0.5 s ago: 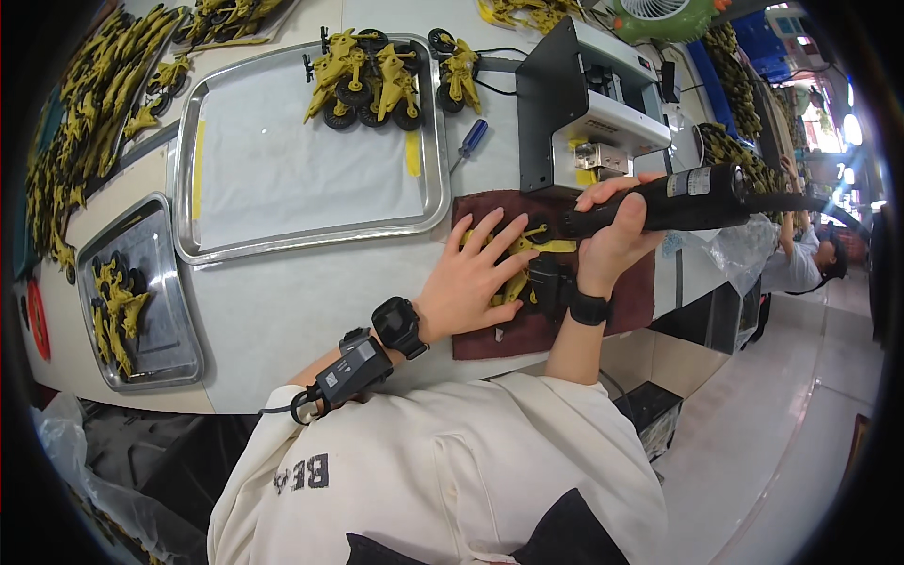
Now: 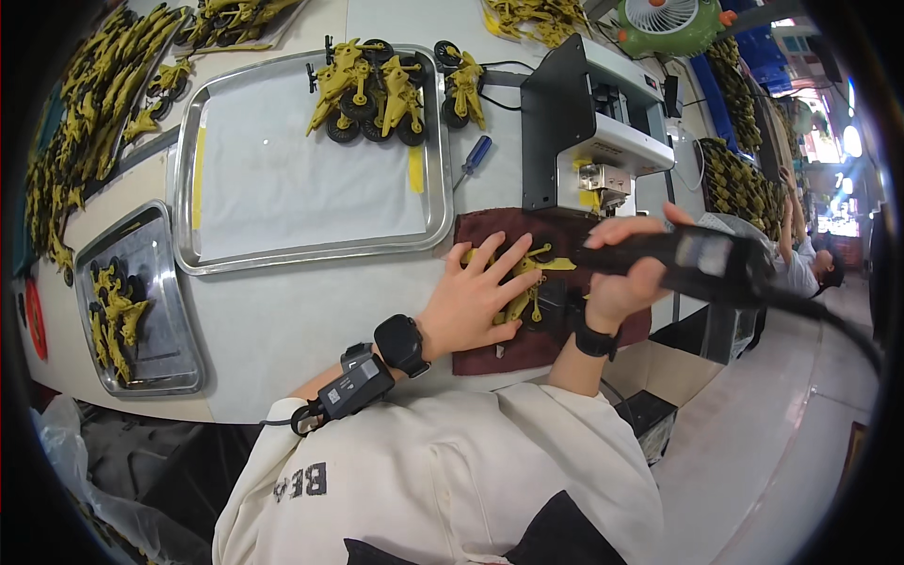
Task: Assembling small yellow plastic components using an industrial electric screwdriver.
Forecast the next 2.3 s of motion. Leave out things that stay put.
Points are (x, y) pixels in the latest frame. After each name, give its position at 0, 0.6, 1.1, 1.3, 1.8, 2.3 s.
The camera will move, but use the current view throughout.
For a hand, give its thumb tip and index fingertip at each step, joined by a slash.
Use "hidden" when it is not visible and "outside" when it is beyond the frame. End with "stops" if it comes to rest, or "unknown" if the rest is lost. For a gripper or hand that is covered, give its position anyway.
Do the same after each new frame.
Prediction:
black electric screwdriver: (675, 260) (672, 274) (738, 206) (721, 235) (670, 361) (660, 359)
left hand: (514, 322)/(539, 276) (511, 321)/(531, 253) stops
right hand: (656, 265)/(672, 201) (673, 273)/(667, 225) (733, 181)/(733, 158) (703, 214)/(702, 193) (660, 374)/(674, 296) (661, 371)/(669, 305)

